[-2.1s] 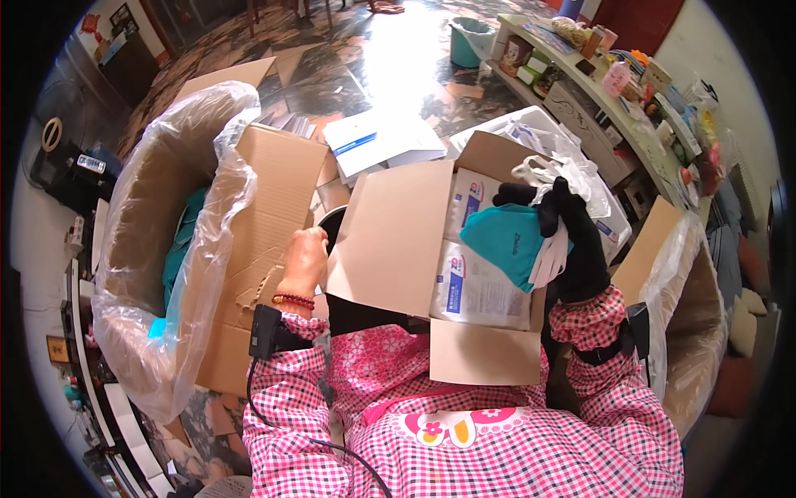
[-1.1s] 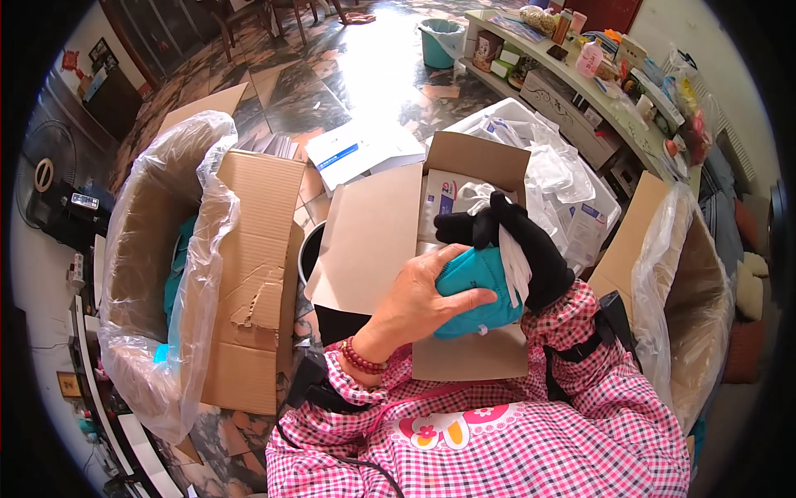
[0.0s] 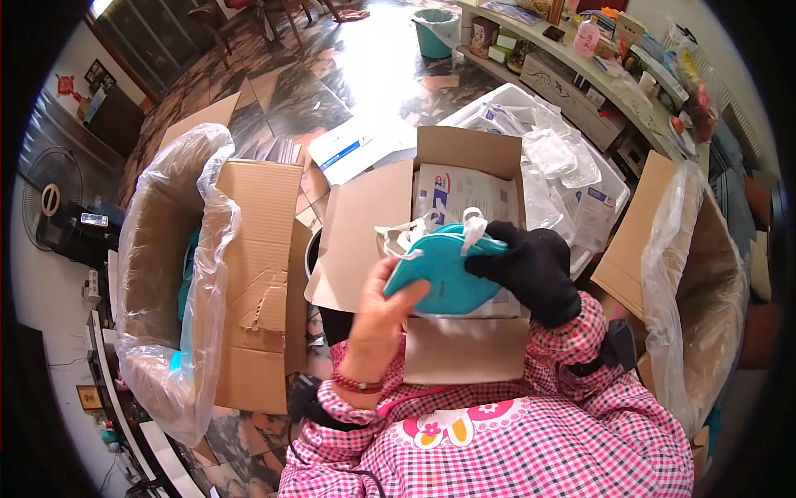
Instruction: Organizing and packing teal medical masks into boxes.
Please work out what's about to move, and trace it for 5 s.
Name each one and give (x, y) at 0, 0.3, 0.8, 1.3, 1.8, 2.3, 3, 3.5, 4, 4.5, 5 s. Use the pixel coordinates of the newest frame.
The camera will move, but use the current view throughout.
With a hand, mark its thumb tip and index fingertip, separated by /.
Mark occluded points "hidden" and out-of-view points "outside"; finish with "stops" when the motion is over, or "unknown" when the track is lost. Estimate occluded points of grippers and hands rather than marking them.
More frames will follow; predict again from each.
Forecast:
stack of teal masks: (445, 271) (461, 292) (457, 300) (467, 297) (463, 303) (466, 295) (432, 261) (441, 284) (460, 289) (374, 233) (398, 246)
bunch of white elastic straps: (470, 232) (463, 239) hidden hidden hidden hidden (515, 251) (477, 263) (498, 263) (520, 263) (443, 278)
left hand: (417, 281)/(402, 252) (448, 255)/(439, 243) (447, 254)/(436, 249) (449, 239)/(444, 238) (458, 242)/(450, 253) (463, 237)/(456, 251) (413, 196)/(405, 220) (448, 230)/(424, 237) (458, 220)/(446, 246) (337, 147)/(354, 182) (376, 162)/(384, 205)
right hand: (468, 264)/(473, 235) (469, 270)/(470, 244) (481, 264)/(455, 244) (477, 246)/(477, 240) (501, 301)/(500, 299) (500, 256)/(500, 249) (529, 236)/(510, 231) (464, 266)/(454, 257) (484, 276)/(481, 267) (518, 261)/(513, 253) (439, 270)/(428, 269)

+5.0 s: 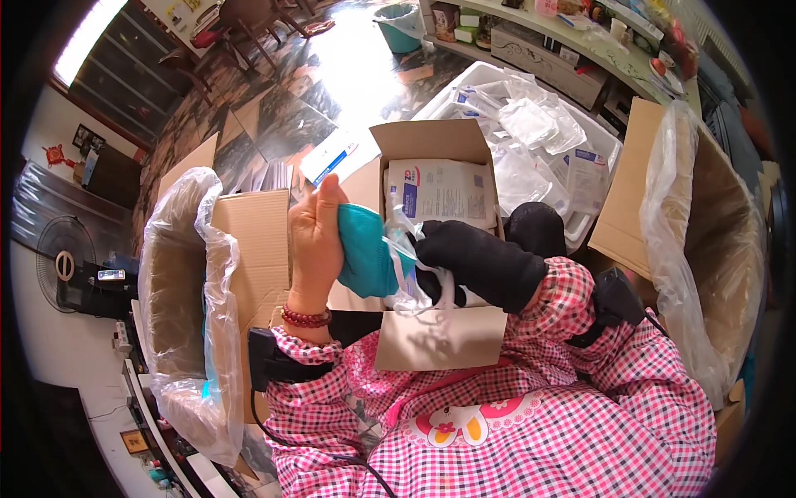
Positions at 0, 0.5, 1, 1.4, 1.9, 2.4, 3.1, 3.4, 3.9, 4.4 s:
stack of teal masks: (366, 251) (365, 258) (372, 259) (286, 262) (348, 278) (315, 255) (394, 269) (426, 258) (423, 266) (418, 252)
bunch of white elastic straps: (417, 274) (454, 207) (453, 310) (483, 254) (400, 237) (428, 264) (433, 223) (433, 201) (437, 213) (438, 255)
left hand: (327, 180)/(347, 216) (335, 187)/(347, 226) (338, 195)/(347, 231) (239, 192)/(274, 223) (304, 191)/(356, 240) (260, 198)/(302, 223) (327, 197)/(377, 200) (411, 219)/(399, 222) (413, 200)/(398, 222) (412, 183)/(408, 205)
right hand: (409, 267)/(403, 267) (448, 233)/(436, 235) (424, 282)/(430, 300) (472, 212)/(458, 227) (382, 270)/(402, 230) (417, 354)/(408, 343) (434, 235)/(432, 222) (433, 220)/(432, 207) (451, 233)/(440, 223) (452, 284)/(447, 273)

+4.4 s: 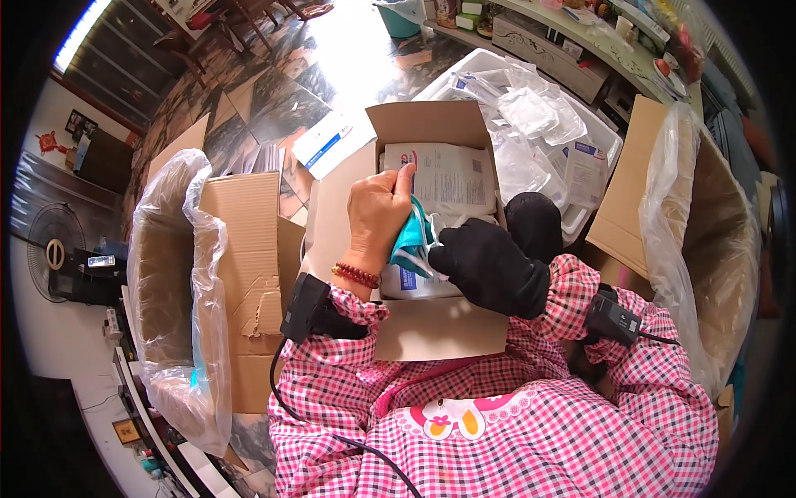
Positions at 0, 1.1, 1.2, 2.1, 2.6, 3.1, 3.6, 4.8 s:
stack of teal masks: (412, 239) (377, 227) (372, 229) (304, 262) (302, 278) (333, 299) (280, 245) hidden
bunch of white elastic straps: (433, 243) (412, 239) (415, 253) (472, 210) (562, 135) (374, 275) (403, 335) hidden
left hand: (408, 167)/(402, 190) (356, 140)/(369, 179) (350, 143)/(366, 182) (293, 186)/(310, 211) (283, 192)/(308, 224) (318, 210)/(339, 245) (244, 210)/(257, 177) (311, 248)/(307, 245)
right hand: (447, 273)/(442, 262) (401, 253)/(393, 217) (403, 254)/(395, 228) (508, 176)/(476, 167) (517, 178)/(515, 162) (345, 267)/(348, 263) (409, 396)/(395, 392) (723, 232)/(722, 232)

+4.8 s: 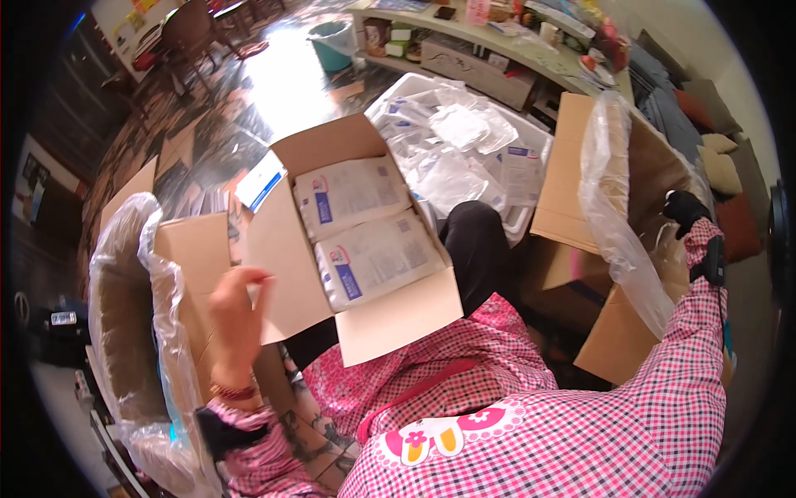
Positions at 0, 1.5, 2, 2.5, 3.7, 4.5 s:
white plastic mask packets: (354, 193) (348, 267) (369, 267) (346, 263) (364, 304) (376, 298)
left hand: (265, 281)/(261, 278) (343, 279)/(304, 245) (340, 246)/(321, 228) (352, 271)/(329, 260) (349, 247)/(354, 264) (351, 235)/(358, 256)
right hand: (669, 196)/(667, 196) (394, 272)/(365, 241) (358, 248)/(353, 221) (374, 270)/(350, 234) (374, 271)/(371, 267) (373, 259)/(369, 254)

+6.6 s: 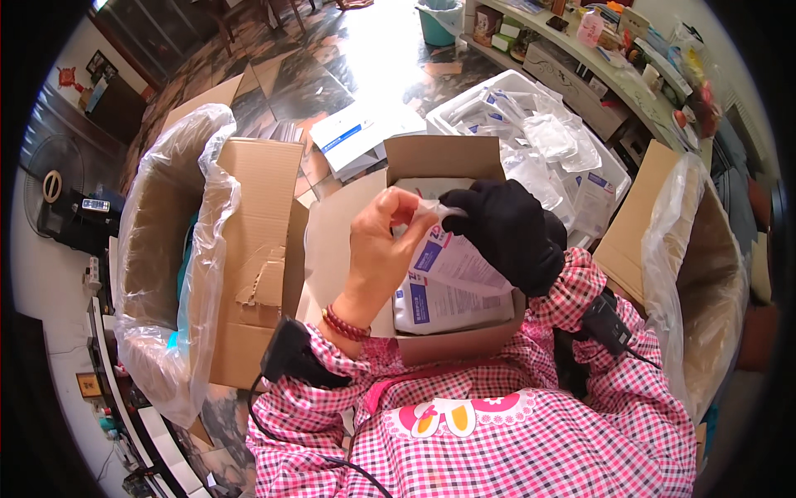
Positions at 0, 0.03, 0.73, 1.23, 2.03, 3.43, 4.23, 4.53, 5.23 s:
white plastic mask packets: (458, 259) (458, 258) (455, 264) (453, 262) (454, 239) (443, 278) (454, 282) (450, 248) (482, 266)
left hand: (432, 214)/(418, 211) (430, 215)/(414, 210) (421, 226)/(405, 201) (428, 236)/(412, 231) (418, 229)/(413, 244) (418, 222)/(416, 230) (445, 219)/(443, 236) (438, 213)/(430, 222) (447, 256)/(450, 234)
right hand: (459, 222)/(459, 204) (460, 217)/(462, 198) (455, 239)/(460, 207) (447, 259)/(456, 221) (437, 339)/(447, 336) (435, 241)/(429, 235) (456, 248)/(454, 241) (440, 301)/(459, 292) (468, 215)/(473, 208)

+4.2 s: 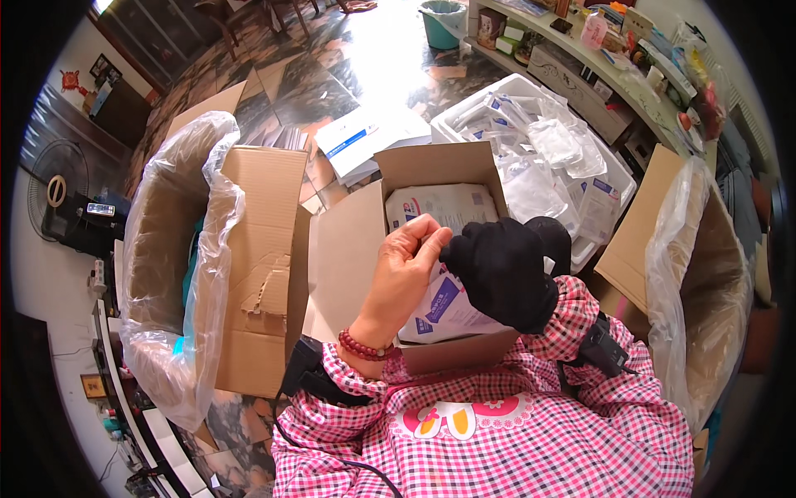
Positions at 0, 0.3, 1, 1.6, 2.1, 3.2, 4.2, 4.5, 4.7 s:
white plastic mask packets: (454, 296) (451, 263) (482, 280) (481, 273) (488, 241) (500, 268) (478, 235) (566, 168) (569, 156)
few teal masks with white straps: hidden hidden hidden (424, 279) (453, 285) (478, 314) (366, 196) (299, 216) (324, 240)
left hand: (446, 233)/(444, 250) (439, 226)/(432, 234) (448, 270)/(451, 248) (427, 240)/(427, 234) (458, 244)/(464, 234) (467, 258)/(463, 249) (317, 187)/(330, 185) (241, 198)/(263, 190) (257, 207)/(283, 201)
right hand: (457, 262)/(455, 256) (439, 318)/(457, 310) (468, 230)/(474, 223) (455, 208)/(472, 211) (465, 187)/(494, 192) (460, 200)/(470, 200) (494, 240)/(508, 228) (569, 178)/(576, 160) (580, 164)/(599, 146)

